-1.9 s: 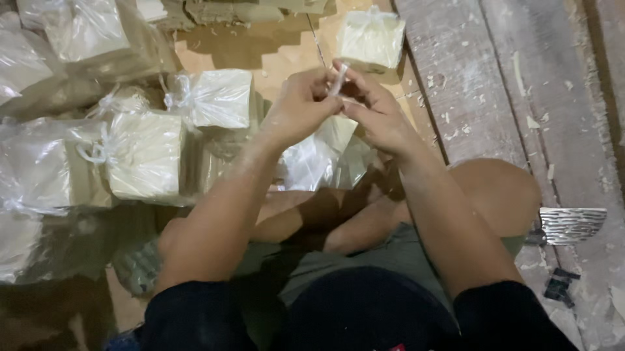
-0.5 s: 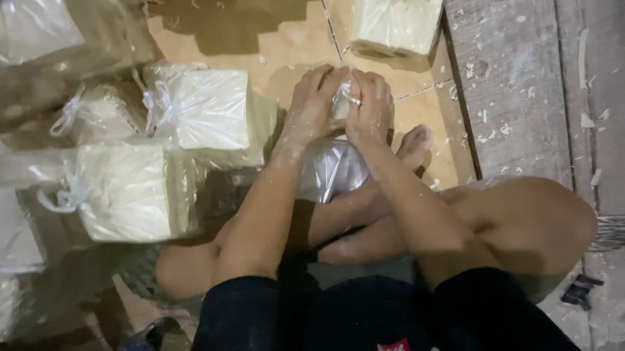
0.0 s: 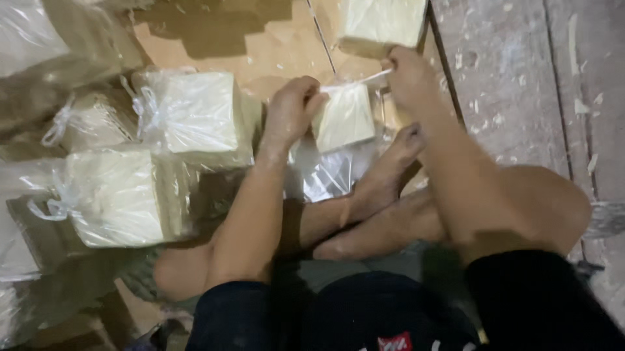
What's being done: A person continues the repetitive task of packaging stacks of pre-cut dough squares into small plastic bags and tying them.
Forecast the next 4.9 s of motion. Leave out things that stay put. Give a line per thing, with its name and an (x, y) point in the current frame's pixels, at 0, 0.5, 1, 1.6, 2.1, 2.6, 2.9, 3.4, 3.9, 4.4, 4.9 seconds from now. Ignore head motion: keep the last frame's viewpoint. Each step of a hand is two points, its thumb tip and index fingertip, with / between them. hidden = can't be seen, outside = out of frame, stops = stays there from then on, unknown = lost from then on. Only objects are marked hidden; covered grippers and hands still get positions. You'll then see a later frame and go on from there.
clear bag of dough squares: (343, 115) (345, 118) (351, 120) (346, 120) (352, 108) (347, 89) (394, 10) (383, 14) (392, 6) stops
clear plastic bag: hidden hidden hidden hidden hidden hidden hidden hidden (357, 157) (340, 267) (373, 270)
left hand: (324, 101)/(318, 98) (326, 87)/(332, 90) (350, 92)/(350, 87) (342, 88)/(344, 94) (343, 135)/(336, 85) (345, 81)/(336, 67) (379, 16)/outside (375, 80)/(357, 63) (328, 174)/(324, 177) (299, 297)/(297, 298) (303, 313)/(306, 327)
right hand: (386, 65)/(385, 68) (363, 102)/(359, 95) (351, 93)/(335, 66) (343, 99)/(344, 86) (342, 118)/(366, 83) (355, 87)/(355, 60) (426, 0)/(432, 10) (419, 18)/(441, 5) (393, 125)/(393, 129) (389, 227)/(381, 210) (376, 270)/(374, 248)

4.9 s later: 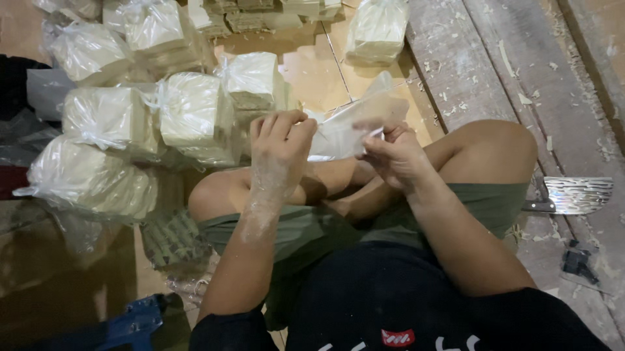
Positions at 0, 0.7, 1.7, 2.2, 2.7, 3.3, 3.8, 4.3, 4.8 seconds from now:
clear plastic bag: (359, 119) (359, 123) (373, 81) (355, 103) (361, 101) (362, 93) (388, 128) (346, 82) (348, 82)
thick stack of dough squares: hidden hidden hidden outside outside (223, 26) (359, 99) (348, 102) (356, 91)
left hand: (311, 126)/(311, 138) (364, 154)/(349, 134) outside unknown
right hand: (364, 146)/(364, 134) (362, 131)/(373, 123) (386, 89)/(388, 80) (368, 99)/(366, 105) (373, 97)/(373, 98) (379, 91)/(389, 94) (376, 71)/(378, 89) (377, 106)/(386, 123) (380, 88)/(371, 99)

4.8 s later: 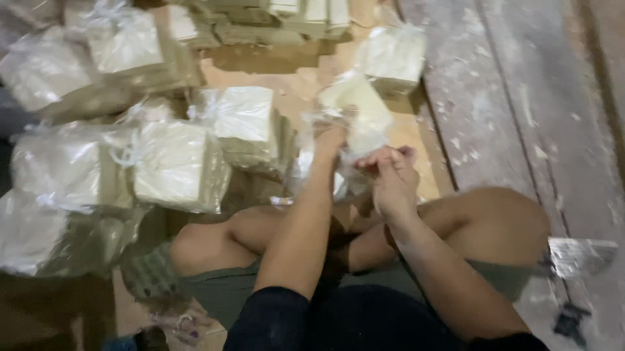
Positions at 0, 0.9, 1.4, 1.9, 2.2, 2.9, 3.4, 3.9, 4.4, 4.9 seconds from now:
clear plastic bag: (350, 117) (354, 126) (350, 121) (352, 124) (360, 124) (352, 128) (356, 127) (359, 129) (363, 126) (352, 127)
thick stack of dough squares: (357, 109) (360, 130) (355, 127) (357, 129) (362, 120) (358, 127) (363, 127) (364, 129) (367, 127) (352, 124)
thin stack of dough squares: hidden hidden hidden hidden (336, 148) (340, 127) hidden hidden hidden hidden
left hand: (350, 130)/(344, 116) (348, 105)/(340, 98) unknown
right hand: (386, 151)/(375, 159) (372, 167)/(369, 166) (375, 165)/(378, 160) (381, 152)/(380, 153) (370, 156)/(372, 153) (359, 172)/(356, 168) (355, 174)/(353, 170) (360, 174)/(357, 172) (357, 171)/(354, 170) (362, 169)/(362, 176)

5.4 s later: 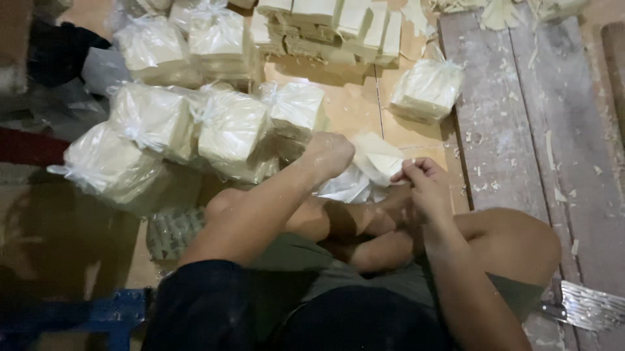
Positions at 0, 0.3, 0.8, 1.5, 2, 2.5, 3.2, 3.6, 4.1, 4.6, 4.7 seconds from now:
clear plastic bag: (376, 159) (368, 184) (371, 170) (382, 164) (378, 161) (378, 159) (391, 158) (382, 156) (387, 164) (395, 162) (396, 163)
thick stack of dough squares: (376, 159) (368, 185) (370, 173) (381, 167) (378, 163) (378, 162) (391, 158) (382, 158) (387, 166) (395, 164) (396, 165)
left hand: (347, 158)/(352, 156) (347, 179)/(335, 175) (369, 169)/(391, 163) (391, 144)/(389, 152) (394, 135)/(392, 139) (395, 135)/(393, 139) (380, 170)/(381, 132) (392, 159)/(387, 135) (362, 138)/(361, 143) (395, 139)/(395, 141) (398, 137)/(397, 137)
right hand: (404, 167)/(405, 175) (394, 180)/(395, 188) (387, 167)/(385, 149) (397, 151)/(400, 139) (399, 132)/(397, 133) (394, 133)/(398, 132) (427, 141)/(432, 127) (399, 127)/(396, 136) (423, 141)/(430, 147) (398, 136)/(393, 127) (399, 136)/(395, 130)

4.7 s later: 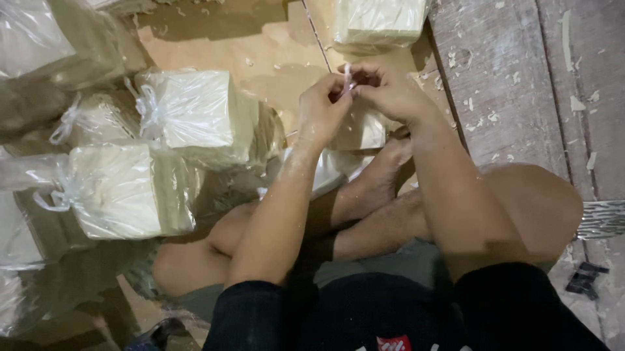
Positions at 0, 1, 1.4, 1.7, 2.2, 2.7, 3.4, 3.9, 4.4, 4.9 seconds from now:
clear plastic bag: (360, 125) (353, 115) (355, 92) outside outside stops
thick stack of dough squares: (360, 128) (355, 119) (355, 95) outside outside stops
clear plastic bag: hidden hidden hidden hidden (331, 162) (342, 261) (325, 349) (356, 334) (323, 282) (350, 247)
left hand: (351, 100)/(350, 101) (345, 117)/(317, 90) (346, 73)/(322, 72) outside (319, 167)/(319, 165) (329, 286)/(326, 285) outside outside (342, 290)/(339, 295) (346, 287)/(339, 273)
right hand: (352, 99)/(344, 95) (364, 94)/(387, 96) (348, 82)/(369, 76) outside (416, 51)/(424, 46) (343, 251)/(338, 209) outside/(367, 331) (357, 326)/(376, 312) (356, 269)/(368, 279) (366, 233)/(365, 231)

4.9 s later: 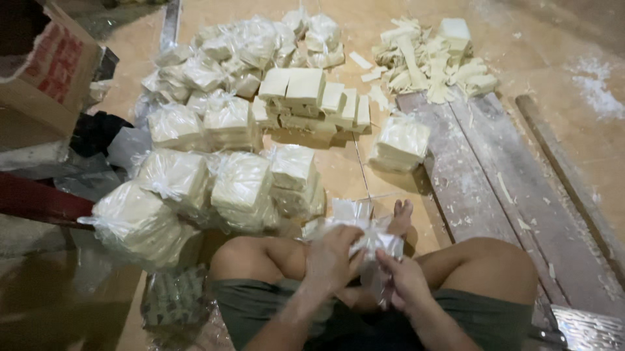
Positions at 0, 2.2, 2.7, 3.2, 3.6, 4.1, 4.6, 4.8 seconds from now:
clear plastic bag: (369, 249) (385, 231) (390, 239) (391, 234) (414, 264) (406, 259) (367, 218) (369, 225)
stack of dough squares: (275, 83) hidden hidden hidden hidden hidden hidden (291, 102)
left hand: (366, 256)/(363, 243) (261, 109)/(262, 105) unknown
right hand: (379, 256)/(378, 260) (412, 227)/(415, 230) (415, 236)/(413, 240) (415, 236)/(411, 229) (444, 283)/(438, 280) (440, 259)/(444, 259) (400, 218)/(400, 214) (401, 213)/(402, 211)

